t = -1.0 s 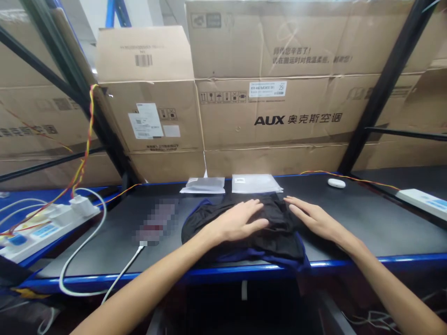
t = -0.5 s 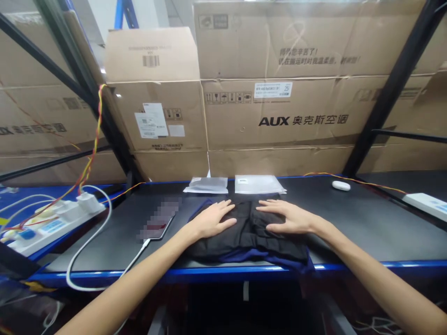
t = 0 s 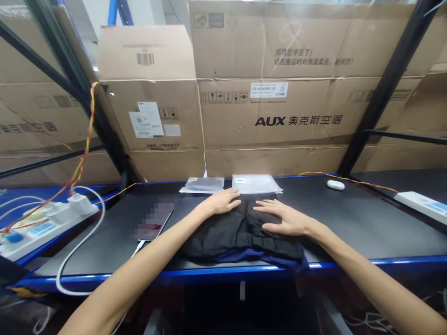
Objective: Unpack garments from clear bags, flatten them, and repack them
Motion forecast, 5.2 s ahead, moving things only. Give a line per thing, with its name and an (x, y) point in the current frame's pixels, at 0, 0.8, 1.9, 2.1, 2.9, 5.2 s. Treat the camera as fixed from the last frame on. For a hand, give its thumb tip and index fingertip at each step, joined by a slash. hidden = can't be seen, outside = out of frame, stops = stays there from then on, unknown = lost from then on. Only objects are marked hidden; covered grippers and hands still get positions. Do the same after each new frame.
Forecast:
small folded black garment: (266, 219) (266, 219) (262, 220) (262, 220) (254, 213) (237, 202)
clear plastic zip bag: (256, 183) (241, 193) (240, 192) stops
left hand: (241, 202)/(241, 199) (223, 209)/(238, 206) (229, 207)/(235, 203) (230, 206)/(232, 208) (229, 207)/(230, 203) (224, 209)/(232, 208)
right hand: (265, 229)/(254, 210) (269, 237)/(253, 211) (270, 228)/(253, 214) (266, 225)/(254, 215) (259, 220)/(246, 212) (241, 202)/(236, 203)

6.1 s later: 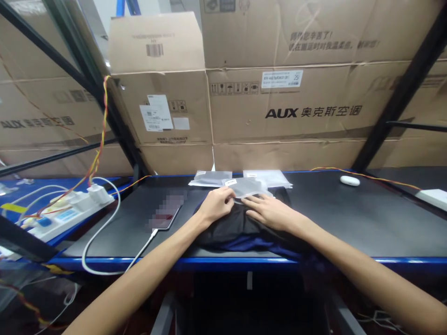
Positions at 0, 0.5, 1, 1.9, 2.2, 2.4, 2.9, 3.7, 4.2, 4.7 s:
clear plastic zip bag: (247, 187) (245, 188) (249, 190) (246, 186) (252, 187) (253, 188) (251, 188) (216, 173) stops
left hand: (230, 199)/(235, 198) (223, 197)/(228, 197) (245, 200)/(250, 197) (265, 202)/(262, 202) (253, 199)/(252, 200) (235, 196)/(235, 198) (232, 197)/(238, 187) (210, 180)/(215, 173) (230, 190)/(232, 181) (245, 217)/(249, 197)
right hand: (247, 213)/(241, 201) (271, 200)/(263, 198) (271, 201)/(266, 201) (269, 201)/(266, 203) (275, 201)/(270, 203) (278, 201)/(273, 204) (276, 200)/(272, 203) (264, 215)/(256, 201) (264, 211)/(256, 201) (264, 218)/(256, 199)

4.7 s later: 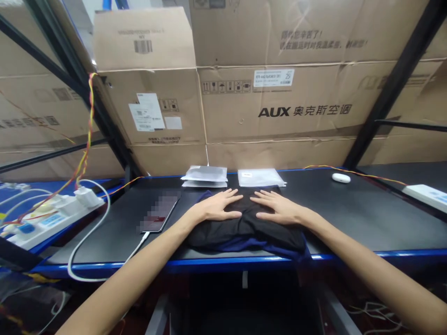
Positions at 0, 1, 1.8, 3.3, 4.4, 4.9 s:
black garment: (242, 221) (242, 219) (243, 223) (236, 212) (256, 210) (255, 209)
left hand: (239, 217)/(243, 196) (231, 190)/(234, 190) (227, 208)/(231, 207) (202, 211)/(183, 222) (245, 197)/(245, 193) (251, 214)/(251, 215)
right hand: (258, 218)/(250, 199) (273, 191)/(271, 191) (277, 211)/(272, 210) (266, 207)/(264, 203) (270, 212)/(267, 201) (276, 215)/(272, 203)

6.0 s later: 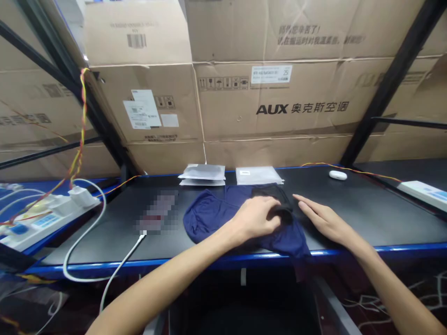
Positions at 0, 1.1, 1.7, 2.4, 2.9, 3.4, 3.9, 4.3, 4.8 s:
black garment: (274, 203) (264, 209) (264, 209) (264, 209) (264, 209) (263, 208) (256, 206) (247, 209) (246, 203)
clear plastic zip bag: (258, 175) (258, 175) (259, 175) (243, 182) (241, 182) (240, 185) (244, 187) (246, 185) (247, 184)
left hand: (280, 217)/(282, 206) (243, 194)/(245, 188) (248, 192)/(250, 185) (231, 201)/(241, 199) (232, 194)/(234, 196) (230, 196)/(232, 197) (233, 198)/(236, 191) (232, 199)/(239, 194) (230, 204)/(236, 204)
right hand: (300, 205)/(291, 196) (264, 214)/(255, 202) (265, 214)/(255, 202) (270, 226)/(256, 202) (270, 221)/(256, 206) (268, 218)/(258, 210) (261, 212)/(252, 208) (250, 217)/(237, 204) (247, 201)/(241, 201)

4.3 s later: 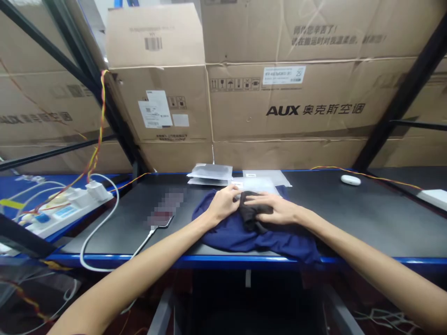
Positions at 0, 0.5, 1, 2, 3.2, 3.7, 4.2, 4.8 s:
black garment: (254, 210) (253, 204) (250, 199) hidden (250, 189) (251, 188) (251, 192) (244, 187)
clear plastic zip bag: (254, 186) (255, 185) (253, 185) (252, 183) (254, 184) (252, 185) (251, 188) (244, 187)
left hand: (239, 200)/(246, 195) (237, 204)/(243, 204) (241, 205)/(240, 207) (236, 200)/(241, 201) (235, 203)/(241, 204) (233, 197)/(241, 192) (226, 193)/(234, 190) (263, 205)/(260, 203)
right hand: (257, 218)/(244, 204) (255, 202)/(249, 202) (251, 199)/(250, 199) unknown

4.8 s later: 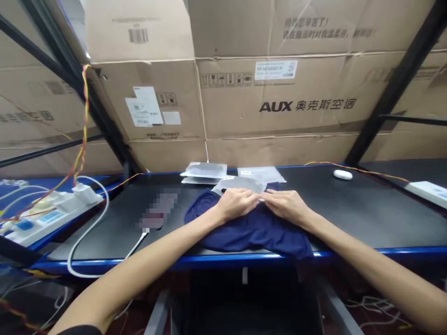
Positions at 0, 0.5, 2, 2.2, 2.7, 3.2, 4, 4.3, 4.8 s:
black garment: (239, 185) (239, 184) (221, 158) (219, 156) hidden hidden hidden hidden hidden
clear plastic zip bag: (239, 185) (239, 184) (225, 158) (224, 154) (211, 166) (208, 165) stops
navy blue garment: (245, 227) (245, 227) (245, 227) (245, 227) (245, 227) (245, 227) (245, 227) (245, 218) (245, 219)
left hand: (258, 202)/(255, 201) (253, 201)/(255, 200) (221, 169)/(222, 160) (215, 164)/(217, 152) (217, 176)/(215, 163) (219, 178)/(214, 162) (233, 205)/(236, 195) (228, 188)/(229, 185) (223, 191)/(232, 191)
right hand: (267, 200)/(259, 198) (266, 201)/(257, 199) (276, 201)/(266, 194) (276, 203)/(266, 197) (276, 205)/(264, 200) (271, 205)/(263, 201) (260, 209)/(253, 197) (270, 187)/(266, 184) (280, 190)/(273, 190)

